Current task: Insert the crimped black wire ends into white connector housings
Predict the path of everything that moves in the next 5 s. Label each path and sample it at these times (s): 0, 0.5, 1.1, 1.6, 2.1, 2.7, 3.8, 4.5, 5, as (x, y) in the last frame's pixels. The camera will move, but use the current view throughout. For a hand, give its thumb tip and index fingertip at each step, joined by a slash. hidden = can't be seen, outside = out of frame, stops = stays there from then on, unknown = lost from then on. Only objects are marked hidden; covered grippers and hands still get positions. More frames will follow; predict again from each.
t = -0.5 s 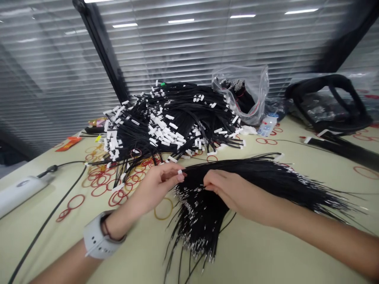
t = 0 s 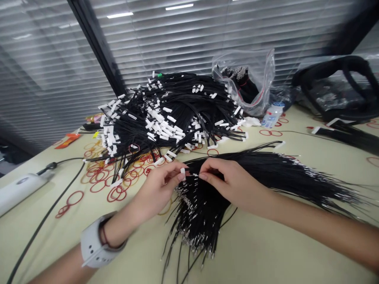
left hand: (187, 173)/(192, 176) (189, 176)/(194, 176) (187, 173)/(190, 172) (188, 176)/(193, 173) (191, 178)/(196, 176) (192, 180)/(198, 178) (193, 183)/(199, 182) (192, 181)/(198, 180) (193, 184)/(200, 182)
right hand: (202, 173)/(203, 179) (204, 177)/(200, 180) (206, 176)/(203, 180) (206, 176)/(207, 183) (207, 179)/(209, 187) (207, 179)/(209, 187) (209, 183)/(212, 191) stops

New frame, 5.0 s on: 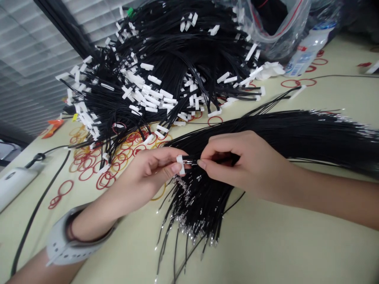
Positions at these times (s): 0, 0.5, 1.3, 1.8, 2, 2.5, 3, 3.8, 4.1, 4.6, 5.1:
crimped black wire: (195, 163) (193, 166) (192, 169) (193, 172) (193, 172) (192, 171) (192, 181) (190, 175) (193, 172) (197, 184) (192, 176)
left hand: (185, 165)/(194, 163) (186, 168)/(196, 165) (187, 170)/(195, 172) (188, 173)/(193, 178) (188, 172)/(195, 172) (188, 170)/(196, 174) (187, 177)/(196, 178) (186, 173)/(191, 176) (187, 173)/(193, 174) (195, 189)/(195, 194) (188, 179)/(192, 184)
right hand: (206, 166)/(210, 174) (202, 165)/(205, 174) (198, 169)/(203, 177) (198, 170)/(203, 177) (198, 170)/(202, 176) (200, 168)/(203, 177) (196, 182)/(207, 165) (199, 175)/(198, 172) (199, 165)/(204, 171) (206, 177)/(211, 190) (197, 170)/(198, 178)

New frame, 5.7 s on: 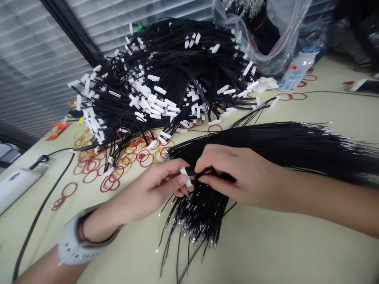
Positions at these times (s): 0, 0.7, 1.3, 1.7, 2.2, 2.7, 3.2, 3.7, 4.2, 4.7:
black wire harness with white connectors: (227, 136) (223, 135) (224, 137) (228, 131) (219, 134) (218, 136) (221, 138) (225, 139) stops
crimped black wire: (196, 177) (193, 172) (193, 176) (192, 171) hidden hidden hidden hidden hidden hidden
crimped black wire: hidden hidden hidden hidden hidden hidden (204, 189) (208, 177) (206, 175) (205, 175)
left hand: (189, 177)/(194, 184) (187, 172)/(188, 182) (189, 177)/(191, 186) (189, 170)/(192, 175) (183, 167)/(186, 177) (179, 166)/(186, 173) (184, 173)/(191, 177) (187, 176)/(193, 180) (188, 176)/(194, 178) (188, 177)/(196, 180)
right hand: (204, 174)/(199, 173) (212, 179)/(201, 173) (208, 180)/(203, 180) (206, 176)/(198, 171) (215, 188)/(217, 200) (215, 186)/(213, 196) (207, 187)/(208, 186) (214, 175)/(218, 185) (214, 173)/(217, 184) (217, 173)/(216, 180)

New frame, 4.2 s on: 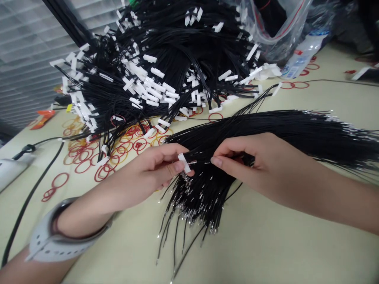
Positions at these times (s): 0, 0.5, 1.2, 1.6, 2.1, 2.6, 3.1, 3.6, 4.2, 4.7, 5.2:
black wire harness with white connectors: (229, 125) (228, 127) (228, 126) (229, 128) (229, 129) (231, 130) (232, 123) (233, 126) (235, 130) (228, 122) (230, 126)
crimped black wire: (207, 163) (206, 161) (205, 166) (206, 172) (206, 171) (205, 174) (203, 168) (204, 174) (203, 179) hidden hidden
left hand: (188, 163)/(195, 165) (189, 164)/(197, 167) (190, 166)/(196, 172) (193, 167)/(197, 174) (196, 169)/(201, 173) (199, 173)/(205, 186) (198, 163)/(200, 171) (197, 168)/(203, 175) (201, 174)/(203, 189) (186, 156)/(193, 159) (192, 164)/(197, 174)
right hand: (215, 159)/(218, 171) (219, 159)/(218, 167) (216, 163)/(213, 172) (222, 166)/(212, 176) (218, 168)/(214, 176) (216, 168)/(212, 179) (216, 166)/(206, 166) (220, 178)/(212, 178) (213, 181)/(211, 189) (223, 178)/(218, 187) (221, 171)/(208, 168)

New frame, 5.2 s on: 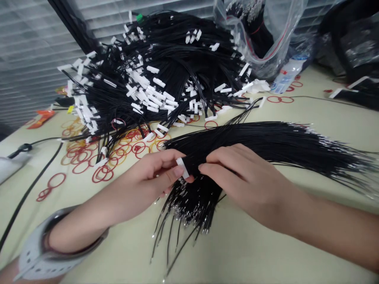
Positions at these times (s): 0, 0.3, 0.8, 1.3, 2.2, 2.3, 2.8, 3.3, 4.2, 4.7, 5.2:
crimped black wire: hidden hidden hidden hidden hidden hidden hidden hidden (205, 166) (205, 165) (205, 155)
left hand: (187, 167)/(192, 176) (189, 167)/(193, 177) (190, 169)/(192, 180) (190, 173)/(191, 182) (177, 167)/(195, 152) (177, 168)/(192, 161) (174, 150)/(176, 159) (179, 155)/(181, 158) (187, 164)/(189, 165) (187, 165)/(192, 168) (182, 160)/(193, 170)
right hand: (211, 173)/(202, 171) (210, 175)/(202, 176) (214, 182)/(210, 188) (216, 187)/(204, 188) (210, 144)/(202, 146) (211, 142)/(201, 146) (200, 169)/(199, 171) (201, 166)/(200, 171) (209, 167)/(215, 179) (209, 165)/(210, 174) (212, 155)/(211, 162)

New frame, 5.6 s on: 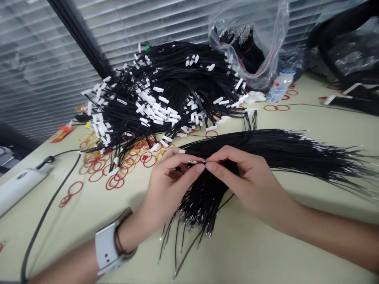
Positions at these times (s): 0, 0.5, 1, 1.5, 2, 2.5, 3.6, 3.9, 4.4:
left hand: (202, 164)/(204, 162) (201, 164)/(202, 164) (200, 163)/(203, 164) (199, 165)/(202, 165) (198, 162)/(200, 163) (199, 165)/(201, 168) (195, 162)/(199, 161) (182, 163)/(189, 154) (192, 167)/(195, 156)
right hand: (209, 164)/(207, 169) (209, 159)/(207, 165) (204, 164)/(201, 166) (207, 163)/(208, 170) (208, 161)/(207, 162) (200, 165)/(206, 167) (204, 163)/(200, 170) (209, 167)/(207, 175) (211, 170)/(210, 182)

